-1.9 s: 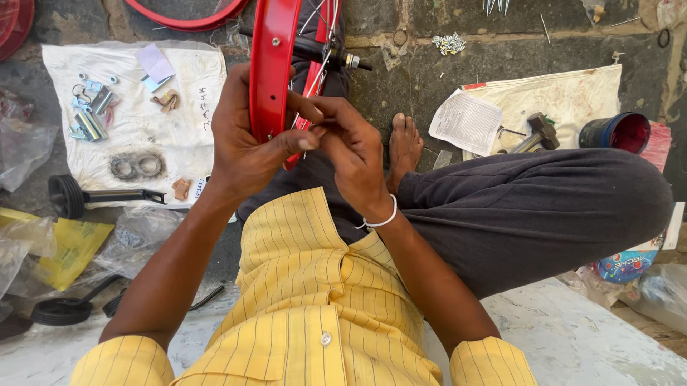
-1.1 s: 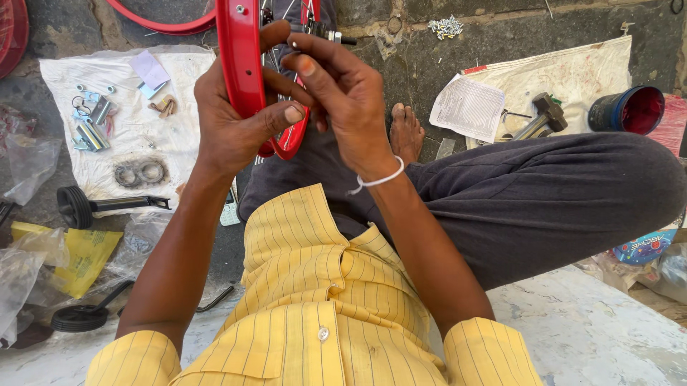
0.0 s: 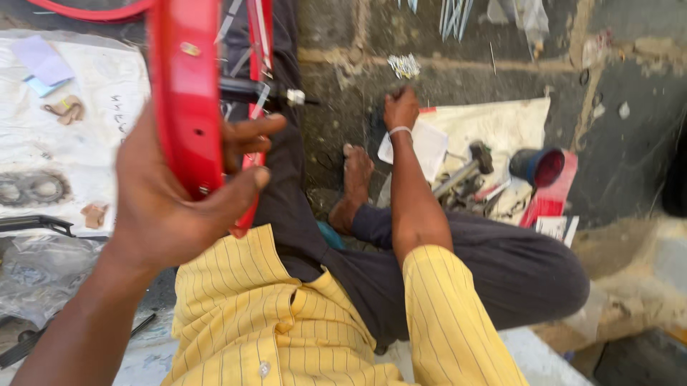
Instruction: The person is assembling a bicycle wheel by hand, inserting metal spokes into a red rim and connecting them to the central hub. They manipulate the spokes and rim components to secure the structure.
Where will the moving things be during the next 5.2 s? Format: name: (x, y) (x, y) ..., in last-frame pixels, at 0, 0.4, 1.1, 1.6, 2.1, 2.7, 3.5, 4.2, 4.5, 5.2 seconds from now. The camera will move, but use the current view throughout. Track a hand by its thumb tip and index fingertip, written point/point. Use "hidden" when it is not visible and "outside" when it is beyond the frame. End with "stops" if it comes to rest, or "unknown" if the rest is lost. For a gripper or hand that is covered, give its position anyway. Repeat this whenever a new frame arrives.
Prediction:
red spoked wheel with black hub: (209, 91) (223, 57) (177, 101) (186, 102) (209, 104) (270, 130) (289, 118) (292, 128) (275, 124) (281, 123)
left hand: (252, 172)/(221, 111) (272, 165)/(257, 114) (264, 176)/(236, 125) (267, 177)/(251, 127) (289, 186)/(248, 121) (256, 142)/(251, 102) (218, 104)/(252, 83) (196, 129)/(226, 97) (185, 132)/(210, 99) (198, 147)/(231, 116)
right hand: (388, 92)/(398, 92) outside (231, 143)/(204, 107) (229, 151)/(228, 143) (258, 145)/(273, 133) (274, 148)/(277, 145) (262, 140)/(272, 143) (270, 158)/(259, 141) (279, 161)/(267, 138) (272, 161)/(264, 136)

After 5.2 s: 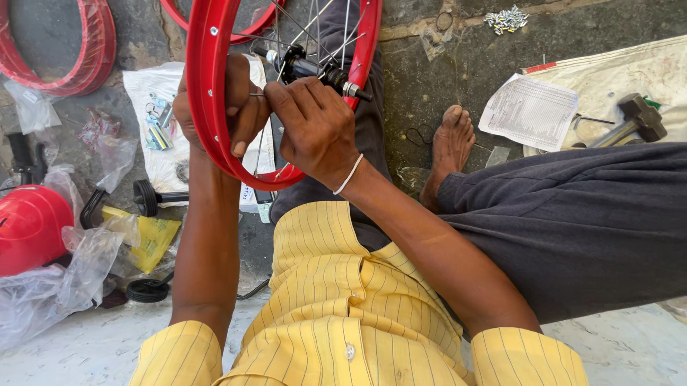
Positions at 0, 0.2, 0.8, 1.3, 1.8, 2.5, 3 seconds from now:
red spoked wheel with black hub: (284, 64) (293, 66) (309, 58) (268, 46) (269, 19) (262, 34) (240, 51)
left hand: (210, 90)/(228, 56) (209, 82)/(229, 65) (313, 128)/(268, 78) (294, 113)/(257, 93) (314, 123)/(281, 81) (330, 108)/(304, 72) (317, 97)/(300, 79)
right hand: (292, 110)/(271, 79) (297, 111)/(278, 80) (313, 44)/(305, 28) (506, 28)/(517, 23) (483, 21)/(492, 26) unknown

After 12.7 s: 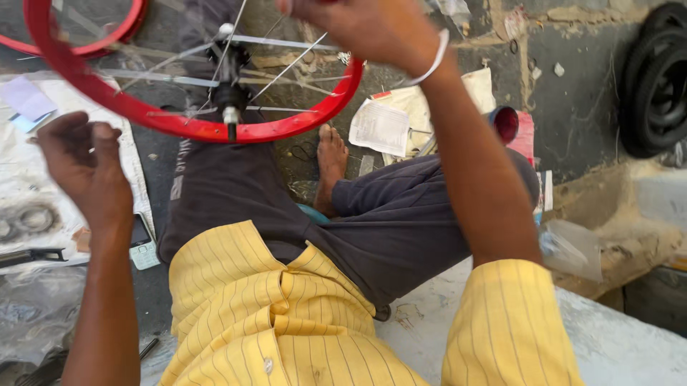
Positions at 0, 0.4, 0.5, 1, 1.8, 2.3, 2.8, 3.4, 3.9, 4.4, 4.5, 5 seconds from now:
red spoked wheel with black hub: (209, 54) outside outside outside stops
bare red wheel rim: (67, 21) (67, 21) (67, 21) outside outside (138, 25) outside outside (177, 119) (169, 117) (158, 102) (109, 82)
left hand: (100, 140)/(93, 136) (188, 150)/(175, 158) (184, 139)/(171, 151) outside/(23, 55) unknown
right hand: (306, 17)/(328, 19) outside outside (386, 139)/(396, 135) (92, 110)/outside (151, 57)/(172, 53) (208, 137)/(223, 123) (203, 104)/(224, 100) (254, 14)/(268, 13) outside outside outside

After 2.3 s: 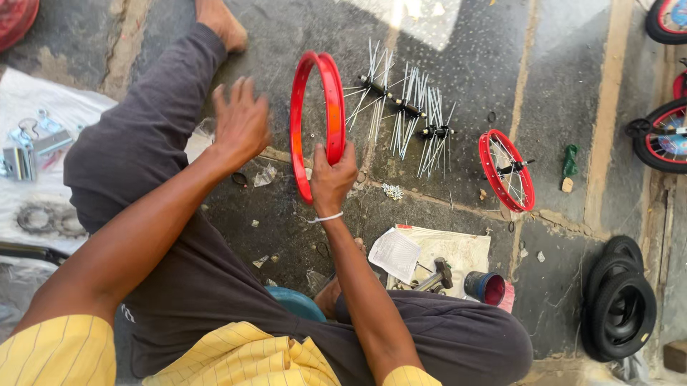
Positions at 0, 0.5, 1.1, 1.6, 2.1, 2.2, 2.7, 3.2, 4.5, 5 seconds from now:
bare red wheel rim: (319, 127) (271, 49) (261, 74) (269, 179) (275, 177) (278, 165) (303, 149) stops
black hub with loose spokes: (374, 87) (374, 87) (374, 87) (374, 87) (350, 100) (351, 95) (341, 96) (338, 121) stops
left hand: (269, 120)/(262, 108) (300, 94)/(268, 65) (274, 60)/(257, 61) (228, 155)/(218, 158) (252, 145)/(233, 140) (261, 130)/(243, 125) (319, 113)/(324, 78) (365, 80)/(337, 100) (330, 71)/(311, 89) (331, 58)/(313, 84)
right hand: (317, 144)/(327, 146) (295, 199)/(307, 195) (321, 179)/(328, 181) (351, 139)/(359, 142) (354, 115)/(361, 122) (356, 113)/(362, 117) (365, 102)/(362, 92) (419, 74)/(426, 66) (354, 141)/(358, 134) (389, 134)/(384, 126)

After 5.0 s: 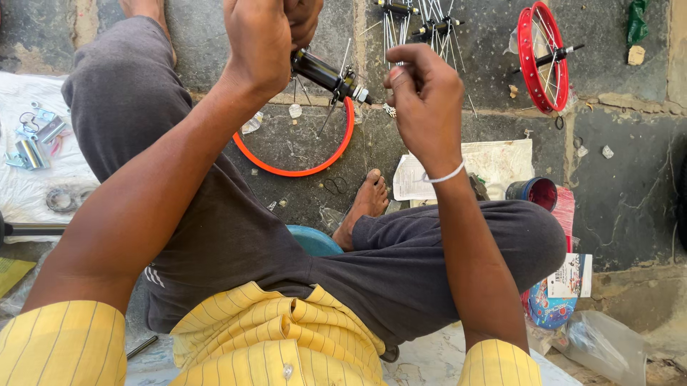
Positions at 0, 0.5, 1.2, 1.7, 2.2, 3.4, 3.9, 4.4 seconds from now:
black hub with loose spokes: (320, 73) (325, 84) (318, 99) (314, 82) (305, 80) (316, 35) (288, 64) (304, 101)
left hand: outside/(273, 21) outside/(280, 27) (372, 18)/(346, 54) outside/(294, 36) (317, 0)/(315, 25) unknown
right hand: (396, 67)/(386, 56) (375, 73)/(362, 73) (342, 82)/(341, 72) (364, 106)/(348, 94) (378, 84)/(356, 52) (334, 84)/(339, 81) (327, 95)/(314, 86) (338, 82)/(325, 75)

